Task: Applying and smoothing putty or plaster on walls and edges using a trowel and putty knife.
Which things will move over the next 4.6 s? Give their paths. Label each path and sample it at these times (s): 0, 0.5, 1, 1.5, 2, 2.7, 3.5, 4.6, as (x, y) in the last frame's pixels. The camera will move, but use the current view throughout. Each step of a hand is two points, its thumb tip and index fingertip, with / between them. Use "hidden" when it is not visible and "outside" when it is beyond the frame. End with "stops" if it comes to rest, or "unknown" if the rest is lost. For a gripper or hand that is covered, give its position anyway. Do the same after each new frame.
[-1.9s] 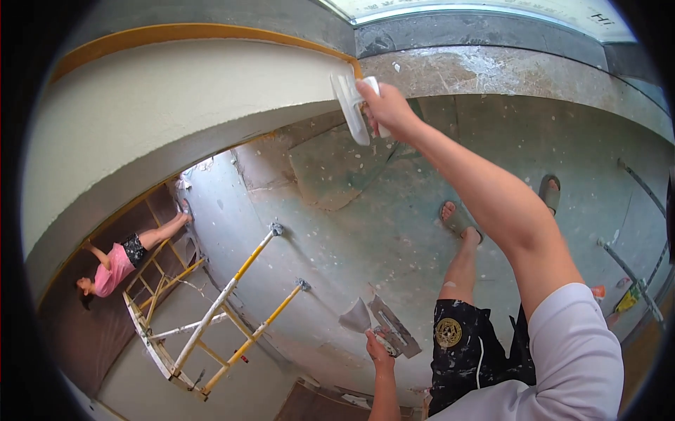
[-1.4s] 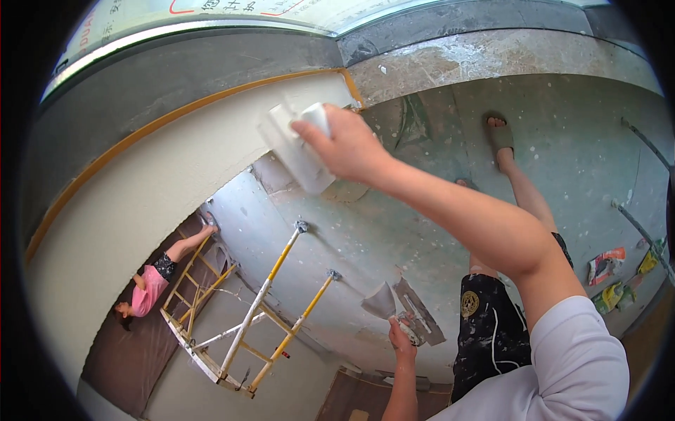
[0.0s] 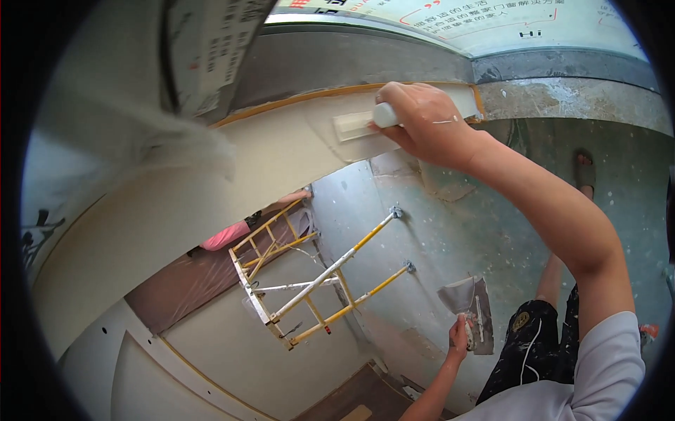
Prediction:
white plastic trowel: (371, 123) (335, 143) (234, 150) (172, 192) (66, 310) hidden (356, 236) (266, 280)
putty knife and metal trowel bunch: (469, 312) (461, 312) (454, 311) (449, 319) (443, 311) (413, 314) (405, 312) (298, 296)
left hand: (459, 316)/(470, 324) (449, 316)/(461, 323) (445, 316)/(457, 323) (442, 321)/(454, 328) (431, 314)/(449, 317) (399, 311)/(419, 311) (401, 319)/(423, 320) (300, 305)/(305, 300)
right hand: (377, 125)/(389, 105) (331, 153)/(351, 131) (243, 161)/(265, 127) (180, 201)/(176, 154) (67, 314)/(47, 289) unknown

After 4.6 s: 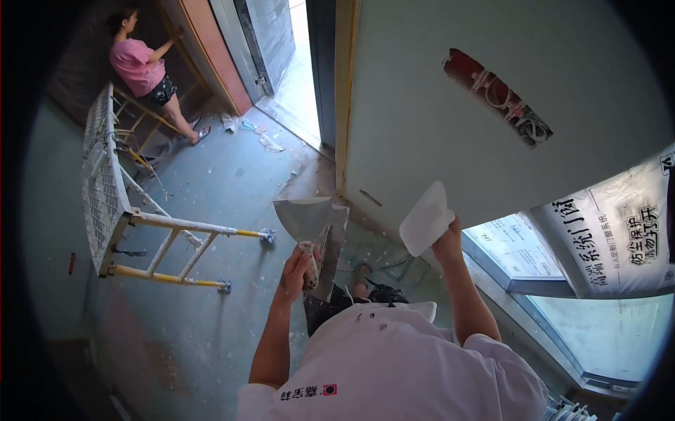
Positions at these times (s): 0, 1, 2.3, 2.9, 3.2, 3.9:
white plastic trowel: (427, 219) (350, 182) (239, 133) (224, 158) (220, 153) (219, 175)
putty knife and metal trowel bunch: (316, 240) (275, 238) (211, 231) (203, 217) (195, 213) (189, 210)
left hand: (305, 250)/(315, 249) (251, 246)/(268, 250) (189, 244)/(207, 251) (184, 226)/(201, 238) (178, 224)/(197, 232) (178, 223)/(190, 224)
right hand: (433, 214)/(430, 209) (381, 180)/(353, 150) (239, 126)/(247, 124) (233, 170)/(231, 151) (233, 187)/(219, 163) (234, 216)/(215, 196)

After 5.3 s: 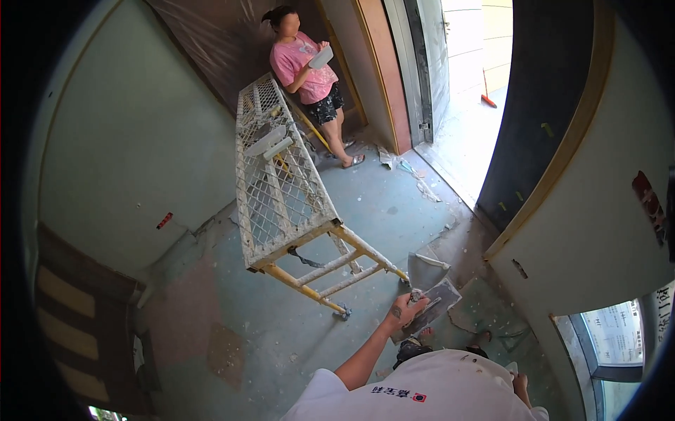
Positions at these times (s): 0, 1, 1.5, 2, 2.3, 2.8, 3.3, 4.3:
white plastic trowel: (512, 370) (577, 287) hidden hidden hidden hidden hidden hidden
putty knife and metal trowel bunch: (428, 295) (436, 292) (477, 260) (537, 244) (542, 225) hidden hidden hidden
left hand: (425, 301)/(425, 301) (436, 290)/(437, 292) (476, 260)/(475, 264) (543, 254)/(534, 259) (536, 245)/(528, 250) (534, 215)/(528, 219) (528, 218)/(524, 223) (500, 215)/(497, 222)
right hand: (510, 373)/(515, 376) (579, 290)/(577, 290) unknown

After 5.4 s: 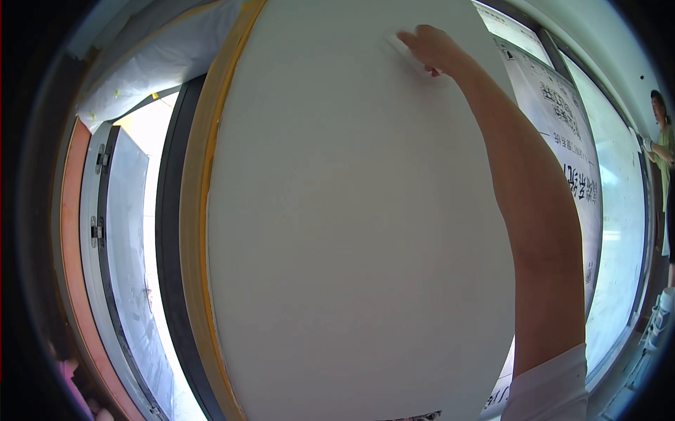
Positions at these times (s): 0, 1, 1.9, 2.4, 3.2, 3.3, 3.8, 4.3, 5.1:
white plastic trowel: (413, 51) (262, 87) (243, 218) (228, 145) (341, 208) (414, 136) (459, 165) (498, 207) (495, 326)
right hand: (405, 36)/(427, 55) (259, 56)/(260, 80) (235, 189)/(244, 212) (221, 114)/(226, 136) (330, 176)/(331, 192) (400, 104)/(389, 126) (443, 166)/(460, 171) (486, 217)/(499, 223) (497, 329)/(505, 327)

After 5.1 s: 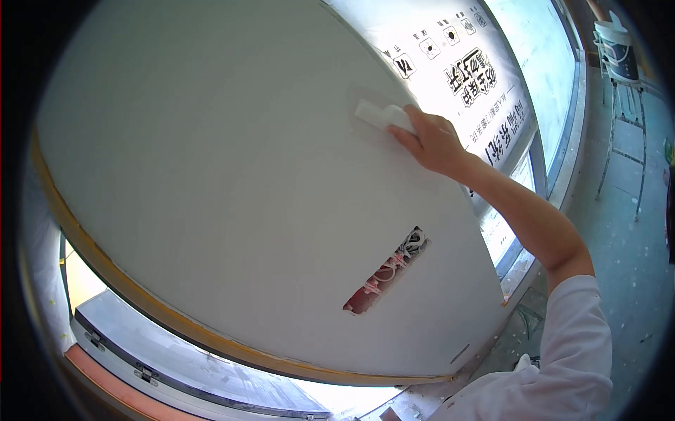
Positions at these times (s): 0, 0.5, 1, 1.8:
white plastic trowel: (386, 118) (435, 174) (450, 174) (464, 245)
putty knife and metal trowel bunch: (388, 416) outside outside outside
left hand: (364, 392)/(373, 391) (376, 410)/(384, 408) outside outside
right hand: (388, 119)/(401, 111) (432, 177)/(441, 164) (449, 191)/(459, 182) (463, 255)/(466, 245)

